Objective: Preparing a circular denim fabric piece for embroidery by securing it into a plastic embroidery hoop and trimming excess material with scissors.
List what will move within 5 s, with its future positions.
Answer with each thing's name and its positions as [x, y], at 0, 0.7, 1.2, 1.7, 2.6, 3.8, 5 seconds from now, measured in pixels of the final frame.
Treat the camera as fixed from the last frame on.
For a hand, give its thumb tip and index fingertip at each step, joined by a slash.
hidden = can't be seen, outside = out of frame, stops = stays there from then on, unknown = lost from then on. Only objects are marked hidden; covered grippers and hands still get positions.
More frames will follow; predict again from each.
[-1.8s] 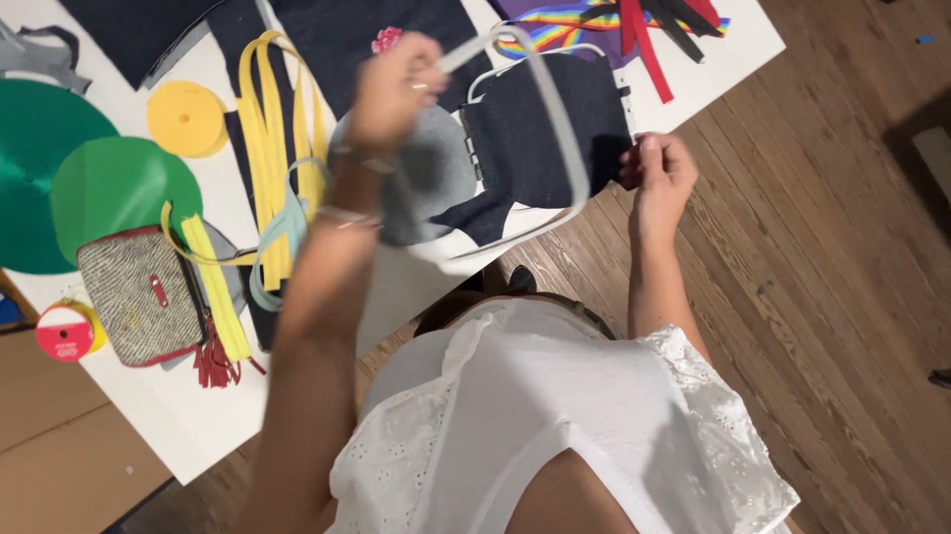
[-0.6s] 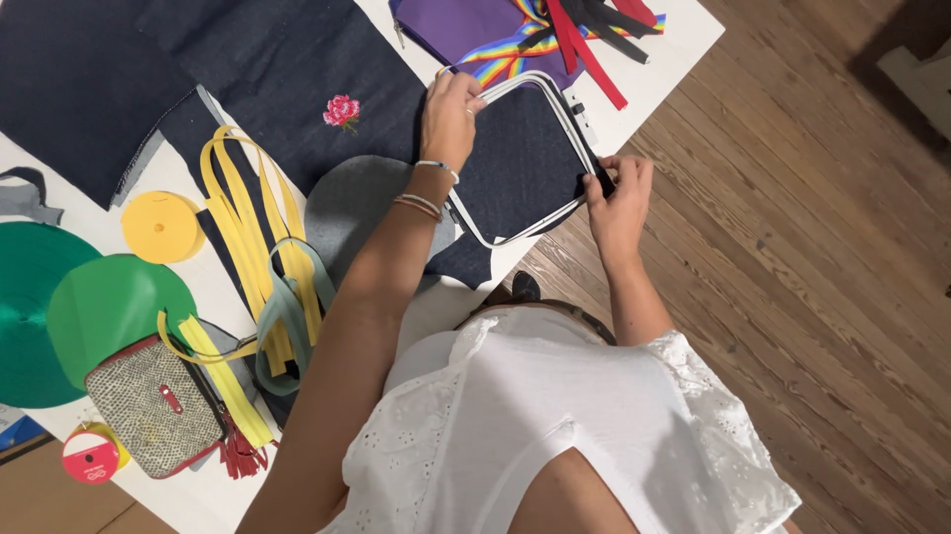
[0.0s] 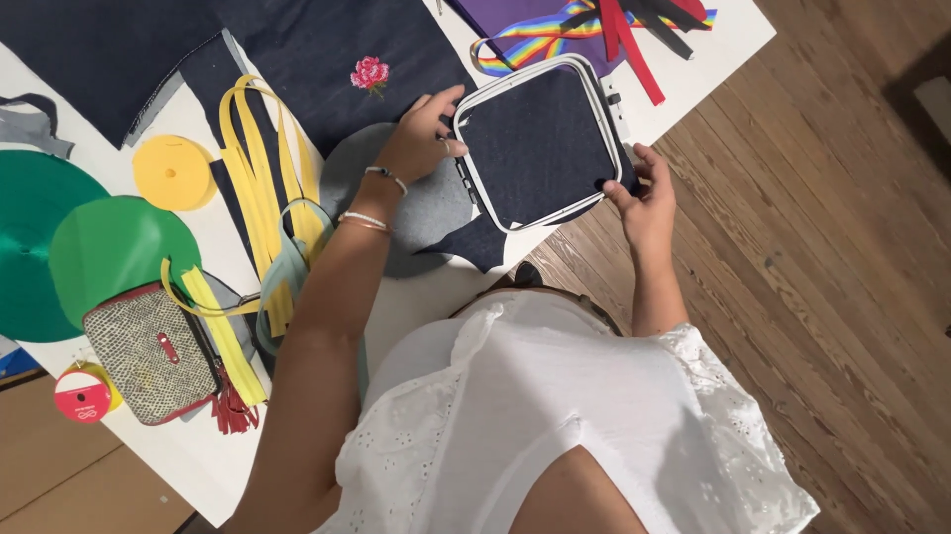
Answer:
white inner embroidery hoop ring: [535, 145] [539, 142] [498, 160] [427, 210] [432, 203] [415, 216] [415, 210]
white outer embroidery hoop with bracket: [538, 141] [542, 139] [501, 157] [431, 207] [435, 201] [436, 212] [432, 201]
dark denim circle with scrap backing: [533, 151] [537, 148] [499, 166] [429, 216] [433, 210] [433, 226] [430, 209]
left hand: [460, 147]/[463, 90] [465, 133]/[477, 117] [414, 160]/[410, 133] [352, 205]/[343, 182] [378, 250]/[361, 228] [454, 131]/[460, 141] [372, 259]/[362, 245]
right hand: [605, 181]/[634, 147] [609, 177]/[623, 157] [577, 188]/[594, 156] [502, 226]/[519, 200] [521, 180]/[518, 163] [523, 223]/[518, 224] [489, 212]/[506, 216]

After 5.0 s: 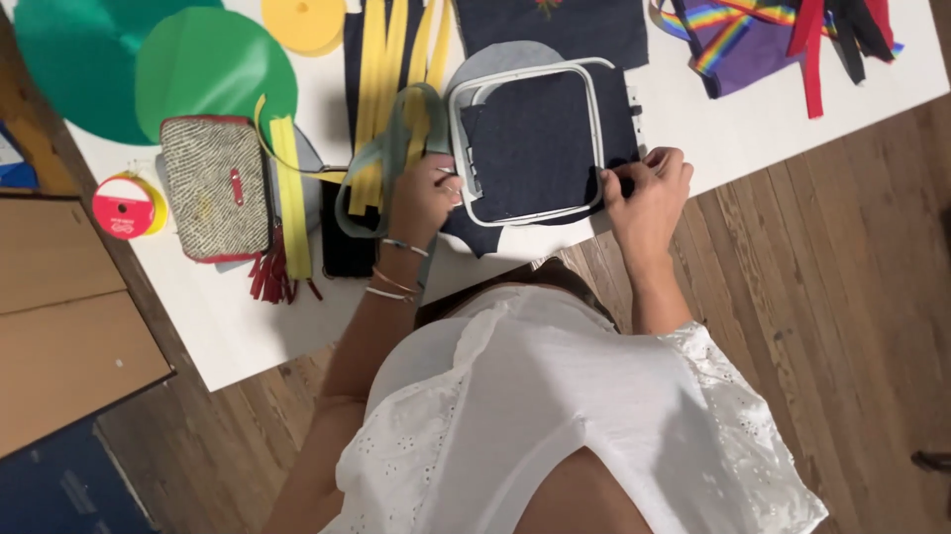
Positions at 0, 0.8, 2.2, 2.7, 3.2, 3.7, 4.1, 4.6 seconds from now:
white inner embroidery hoop ring: [526, 144] [555, 143] [556, 142] [553, 149] [555, 145] [589, 141] [604, 145] [581, 149]
white outer embroidery hoop with bracket: [547, 141] [556, 143] [558, 144] [555, 150] [557, 147] [589, 144] [603, 150] [581, 150]
dark denim circle with scrap backing: [541, 148] [553, 146] [555, 145] [552, 152] [553, 148] [584, 147] [596, 153] [578, 150]
left hand: [460, 180]/[452, 164] [494, 185]/[481, 163] [503, 193]/[481, 101] [499, 194]/[478, 106] [503, 111]/[478, 81] [530, 83]/[544, 70] [554, 111]/[564, 110] [533, 116]/[527, 79]
right hand: [604, 170]/[618, 180] [627, 178]/[640, 177] [610, 205]/[627, 132] [614, 209]/[624, 126] [606, 209]/[629, 117] [647, 146]/[699, 82] [655, 135]/[666, 138] [646, 110]/[655, 101]

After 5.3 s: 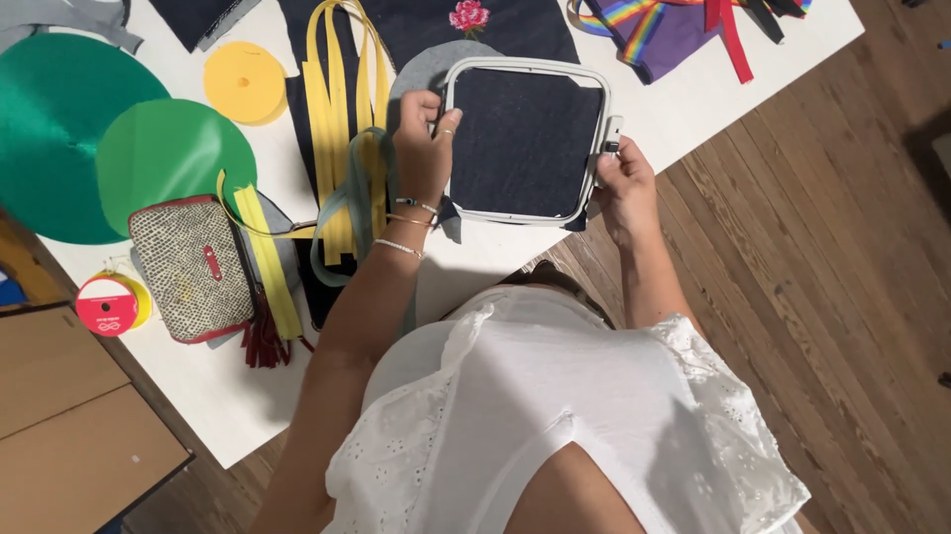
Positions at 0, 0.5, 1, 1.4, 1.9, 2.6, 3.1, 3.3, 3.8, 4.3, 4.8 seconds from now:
white inner embroidery hoop ring: [525, 141] [526, 143] [511, 150] [512, 157] [497, 156] [489, 143] [500, 144] [504, 141] [411, 117] [350, 157] [368, 149]
white outer embroidery hoop with bracket: [526, 142] [527, 145] [512, 150] [508, 147] [499, 148] [510, 151] stops
dark denim circle with scrap backing: [523, 144] [524, 146] [511, 153] [513, 160] [503, 159] [501, 163] [504, 158] [504, 154] [501, 163] [501, 161] [507, 157]
left hand: [453, 115]/[440, 106] [450, 120]/[438, 102] [437, 132]/[431, 122] [438, 135]/[431, 131] [429, 140]/[412, 116] [413, 144]/[415, 131] [420, 130]/[421, 111] [425, 121]/[424, 102] [356, 108]/[378, 113] [427, 125]/[422, 130] [438, 115]/[434, 115]
right hand: [598, 157]/[598, 144] [609, 143]/[603, 136] [581, 140]/[582, 124] [586, 135]/[580, 119] [594, 146]/[596, 120] [580, 188]/[584, 175] [572, 187]/[589, 162] [573, 187]/[579, 172] [579, 185]/[582, 183] [571, 170]/[582, 173] [580, 167]/[589, 178]

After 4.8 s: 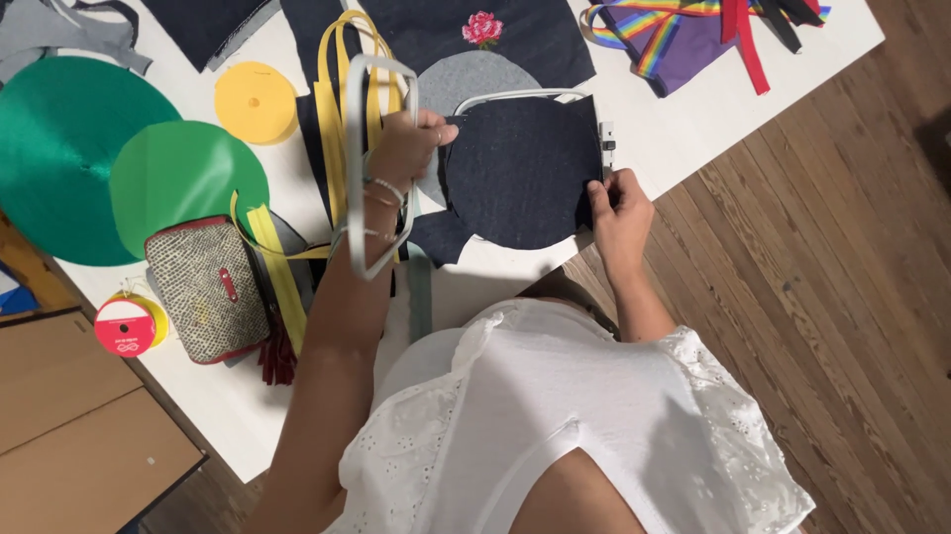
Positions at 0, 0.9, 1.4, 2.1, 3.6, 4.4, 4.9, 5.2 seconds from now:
white inner embroidery hoop ring: [380, 166] [432, 156] [507, 152] [533, 164] [535, 169] [539, 168] [531, 159] [535, 159]
left hand: [450, 131]/[446, 130] [452, 121]/[445, 121] [447, 125]/[450, 137] [460, 164]/[449, 144] [467, 168]/[468, 132] [469, 124]/[475, 141] [454, 112]/[454, 134] [456, 113]/[452, 133]
right hand: [595, 182]/[604, 192] [594, 190]/[608, 194] [636, 188]/[609, 185] [605, 203]/[612, 186] [600, 209]/[604, 156] [601, 215]/[626, 184] [595, 224]/[617, 255] [615, 219]/[618, 248]

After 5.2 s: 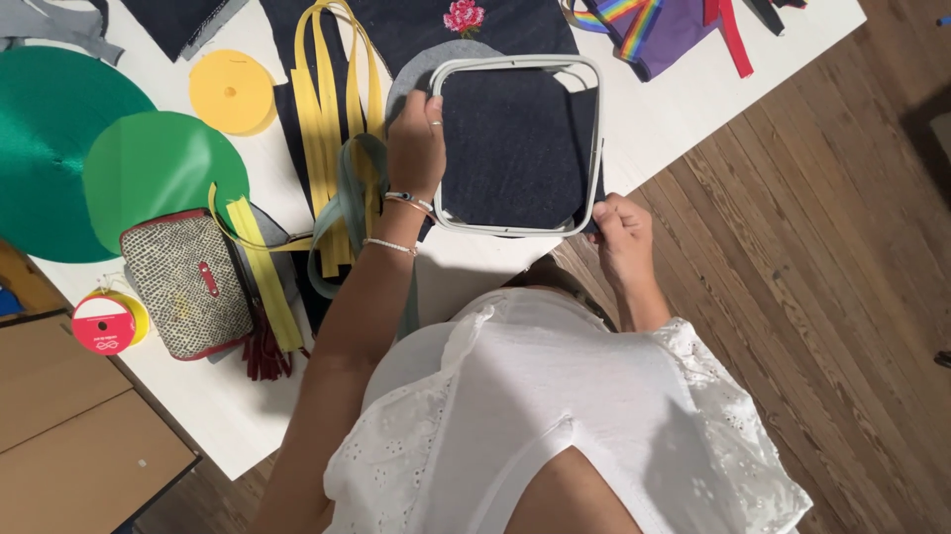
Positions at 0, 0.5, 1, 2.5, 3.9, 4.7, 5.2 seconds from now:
white inner embroidery hoop ring: [516, 145] [495, 150] [500, 153] [560, 95] [550, 151] [544, 151] [536, 159]
white outer embroidery hoop with bracket: [510, 147] [496, 149] [497, 152] [543, 91] [545, 160] [540, 158] [533, 159]
dark denim circle with scrap backing: [516, 151] [495, 153] [497, 154] [554, 93] [543, 162] [542, 160] [533, 161]
left hand: [434, 100]/[431, 120] [420, 109]/[423, 126] [422, 114]/[424, 128] outside [480, 103]/[474, 118] [473, 110]/[469, 123] [472, 113]/[460, 105]
right hand: [596, 204]/[599, 233] [574, 198]/[577, 190] [547, 148]/[579, 113] [701, 145]/[630, 100] [615, 174]/[607, 181] [601, 178]/[618, 137] [604, 185]/[609, 149]

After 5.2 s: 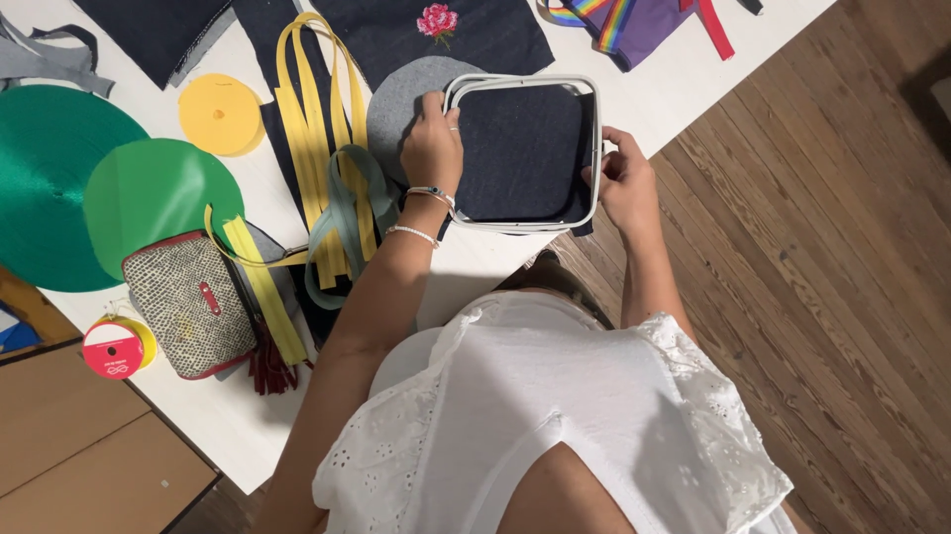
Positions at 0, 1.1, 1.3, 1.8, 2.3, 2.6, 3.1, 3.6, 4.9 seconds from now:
white inner embroidery hoop ring: [523, 153] [519, 149] [520, 150] [682, 36] [632, 24] stops
white outer embroidery hoop with bracket: [519, 153] [505, 138] stops
dark denim circle with scrap backing: [519, 154] [510, 151] [508, 151] [510, 151] [515, 149] [521, 141] [527, 158] [409, 246] [30, 203]
left hand: [454, 111]/[442, 104] [430, 116]/[440, 101] [429, 124]/[435, 107] [449, 147]/[432, 138] [451, 148]/[440, 151] [469, 133]/[462, 130] [452, 181]/[416, 159] [334, 264]/[317, 245] outside
right hand: [590, 172]/[593, 135] [575, 171]/[594, 122] [586, 177]/[571, 163] [747, 74]/[738, 78] [600, 136]/[607, 120] [576, 150]/[580, 129] [614, 123]/[618, 121] [521, 240]/[463, 220] [139, 165]/[128, 114]

